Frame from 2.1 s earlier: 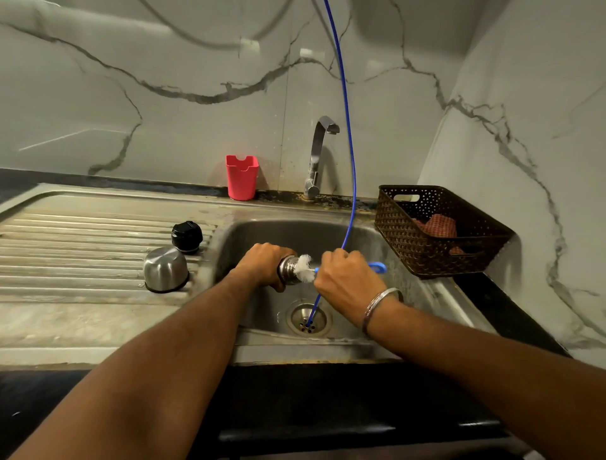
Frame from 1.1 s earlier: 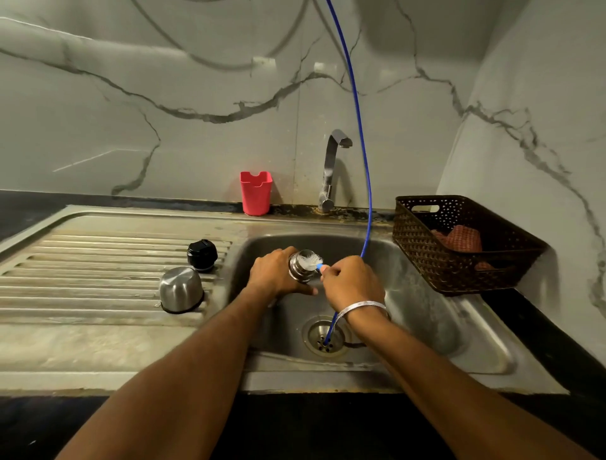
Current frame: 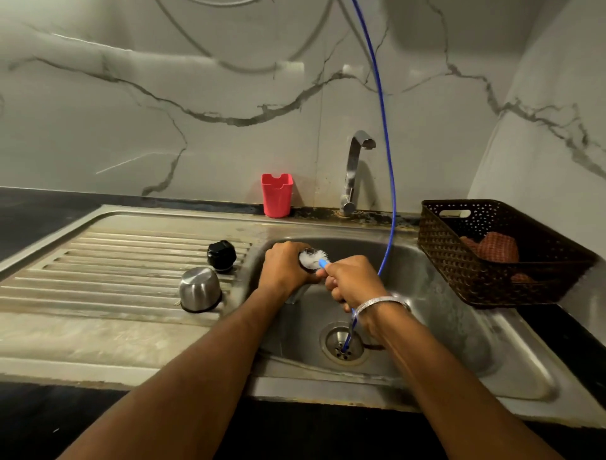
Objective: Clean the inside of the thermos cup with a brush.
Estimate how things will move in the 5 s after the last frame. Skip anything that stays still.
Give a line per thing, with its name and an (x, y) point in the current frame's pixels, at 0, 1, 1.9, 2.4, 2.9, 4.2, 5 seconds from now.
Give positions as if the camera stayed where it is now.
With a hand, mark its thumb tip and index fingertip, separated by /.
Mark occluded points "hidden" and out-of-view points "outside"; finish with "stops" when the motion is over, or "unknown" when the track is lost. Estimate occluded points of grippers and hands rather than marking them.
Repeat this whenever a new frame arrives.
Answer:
stainless steel thermos bottle: (296, 271) (298, 282) (307, 284) (308, 282) (304, 288) (297, 289) (300, 285)
blue and white bottle brush: (318, 261) (317, 274) (323, 284) (323, 285) (330, 288) (337, 279) (354, 273)
left hand: (325, 274)/(316, 258) (320, 284)/(304, 261) (320, 302)/(328, 255) (327, 298)/(317, 264) (320, 307)/(323, 283) (324, 306)/(326, 270) (325, 305)/(327, 275)
right hand: (328, 272)/(319, 276) (323, 282)/(316, 290) (330, 300)/(322, 302) (327, 302)/(324, 305) (345, 282)/(350, 283) (359, 269)/(363, 267) (364, 255)/(369, 256)

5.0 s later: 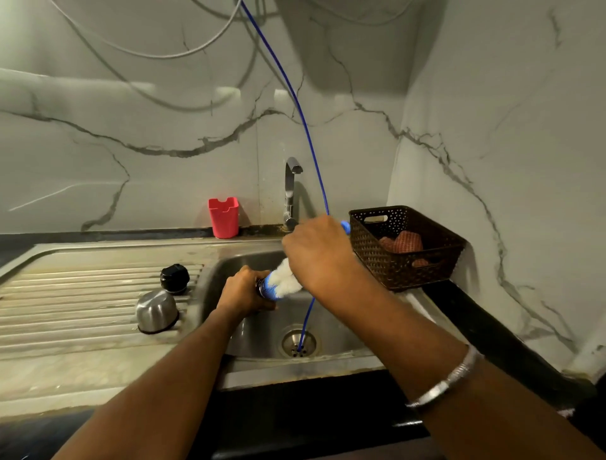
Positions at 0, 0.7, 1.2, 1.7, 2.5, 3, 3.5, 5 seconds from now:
stainless steel thermos bottle: (254, 294) (250, 295) (244, 293) (263, 302) (273, 288) (275, 285) (275, 275) (256, 282)
blue and white bottle brush: (292, 273) (297, 272) (311, 265) (306, 261) (304, 241) (305, 250) (315, 247) (317, 261)
left hand: (278, 308)/(277, 282) (275, 310)/(273, 275) (271, 302)/(265, 279) (275, 282)/(258, 265) (295, 270)/(276, 249) (294, 262)/(275, 254) (295, 274)/(278, 242) (286, 287)/(287, 248)
right hand: (297, 258)/(302, 258) (302, 269)/(303, 259) (311, 256)/(316, 250) (306, 269)/(305, 246) (307, 246)/(302, 226) (310, 251)/(308, 233) (320, 245)/(314, 240) (317, 260)/(310, 244)

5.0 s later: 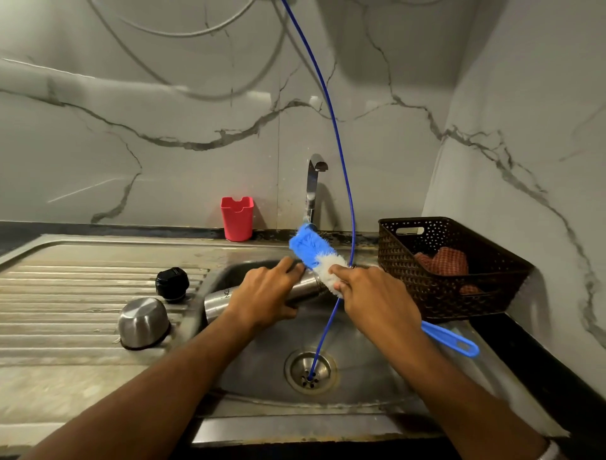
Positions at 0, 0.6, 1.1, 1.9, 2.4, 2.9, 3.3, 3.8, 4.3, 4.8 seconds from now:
stainless steel thermos bottle: (263, 295) (278, 303) (288, 296) (277, 328) (287, 288) (280, 263) (279, 260) (279, 257) (291, 249) (287, 266)
blue and white bottle brush: (337, 277) (334, 266) (336, 251) (331, 273) (313, 276) (322, 268) (331, 263) (342, 262) (296, 266) (295, 280)
left hand: (298, 305)/(303, 258) (311, 299)/(298, 256) (315, 286)/(292, 246) (292, 291)/(274, 286) (247, 248)/(249, 272) (236, 255)/(243, 266) (230, 258)/(235, 265) (227, 254)/(233, 265) (254, 250)/(266, 254) (242, 242)/(258, 256)
right hand: (338, 276)/(331, 256) (335, 269)/(328, 249) (339, 250)/(341, 239) (332, 269)/(338, 261) (310, 279)/(319, 255) (322, 274)/(327, 245) (334, 272)/(338, 242) (344, 267)/(350, 244) (303, 274)/(305, 241) (299, 285)/(302, 256)

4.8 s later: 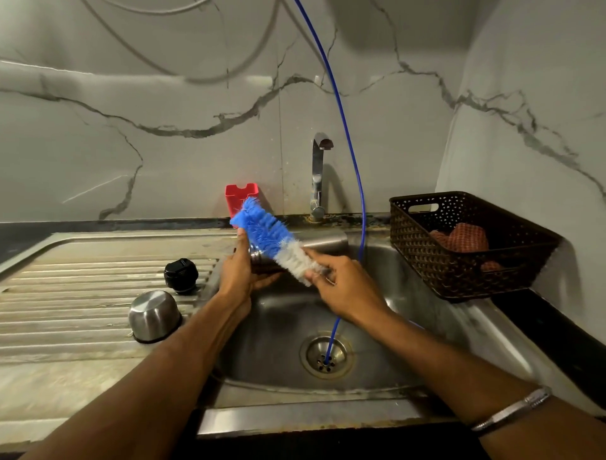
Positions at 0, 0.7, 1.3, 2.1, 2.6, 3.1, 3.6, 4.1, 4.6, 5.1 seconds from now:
stainless steel thermos bottle: (296, 251) (298, 249) (289, 252) (297, 244) (295, 239) (313, 251) (285, 243) (299, 218) (288, 239) (307, 263)
blue and white bottle brush: (305, 266) (353, 254) (355, 260) (327, 253) (330, 250) (350, 256) (305, 249) (291, 247) (344, 225) (337, 227)
left hand: (248, 229)/(266, 243) (262, 240)/(271, 248) (249, 234)/(247, 251) (290, 262)/(282, 268) (281, 254)/(277, 254) (290, 264)/(291, 263) (254, 231)/(261, 243) (247, 244)/(260, 242) (241, 264)/(248, 259) (249, 277)/(258, 281)
right hand: (309, 271)/(311, 240) (355, 256)/(360, 235) (356, 264)/(360, 248) (330, 262)/(334, 238) (336, 258)/(338, 241) (352, 252)/(350, 251) (309, 255)/(309, 223) (304, 255)/(296, 218) (346, 227)/(355, 210) (348, 214)/(340, 247)

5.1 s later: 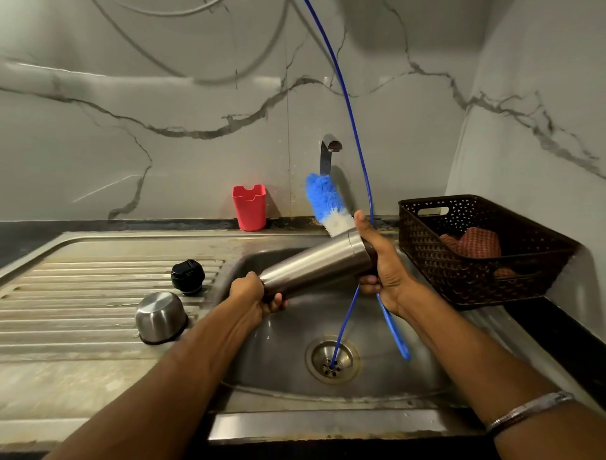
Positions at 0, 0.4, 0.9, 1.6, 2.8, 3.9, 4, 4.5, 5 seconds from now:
stainless steel thermos bottle: (314, 267) (322, 288) (294, 289) (298, 303) (310, 285) (306, 267) (299, 258) (277, 216) (188, 203)
blue and white bottle brush: (345, 230) (347, 244) (331, 239) (315, 247) (333, 237) (333, 245) (332, 264) (336, 259) (324, 295)
left hand: (255, 279)/(264, 283) (330, 293)/(327, 252) (320, 283)/(293, 264) (325, 286)/(298, 268) (331, 294)/(311, 255) (325, 263)/(296, 230) (318, 252)/(288, 223) (296, 207)/(264, 185) (207, 187)/(173, 173)
right hand: (356, 217)/(348, 250) (340, 245)/(347, 255) (341, 236)/(338, 222) (323, 257)/(315, 231) (334, 237)/(334, 213) (332, 248)/(334, 229) (330, 259)/(328, 243) (340, 258)/(341, 252) (326, 288)/(330, 289)

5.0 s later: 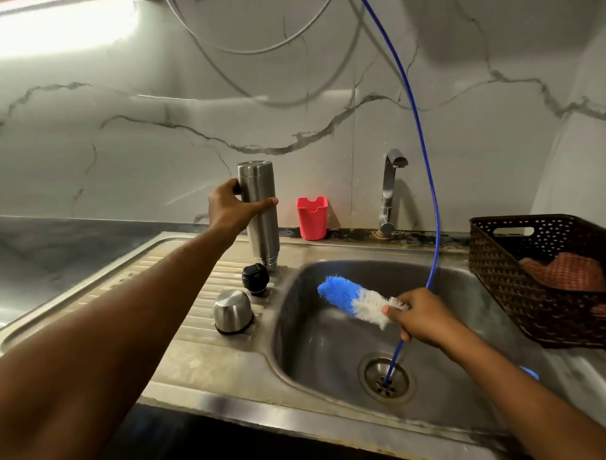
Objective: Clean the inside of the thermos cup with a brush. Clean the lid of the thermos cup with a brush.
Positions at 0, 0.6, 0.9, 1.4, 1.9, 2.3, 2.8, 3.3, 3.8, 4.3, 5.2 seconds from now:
blue and white bottle brush: (382, 310) (382, 306) (382, 308) (380, 307) (387, 267) (399, 258) (378, 259) (371, 255) (374, 251) (370, 256) (370, 257)
black thermos stopper lid: (255, 278) (255, 278) (255, 278) (255, 278) (261, 277) (329, 261) (358, 276) (351, 269) (352, 267) (349, 266) (353, 270)
left hand: (277, 200)/(250, 187) (281, 220)/(252, 202) (278, 239)/(245, 215) (268, 254)/(226, 221) (263, 286)/(266, 259) (335, 264)/(323, 236) (363, 277)/(351, 264) (357, 272)/(343, 261) (368, 271)/(346, 251) (370, 273)/(348, 253) (369, 280)/(351, 256)
right hand: (384, 303)/(388, 306) (385, 302)/(392, 293) (384, 304)/(392, 293) (386, 305)/(392, 296) (405, 285)/(406, 274) (413, 285)/(408, 271) (390, 286)/(395, 268) (389, 290)/(384, 277) (380, 288)/(380, 269) (381, 281)/(375, 270) (377, 281)/(370, 275)

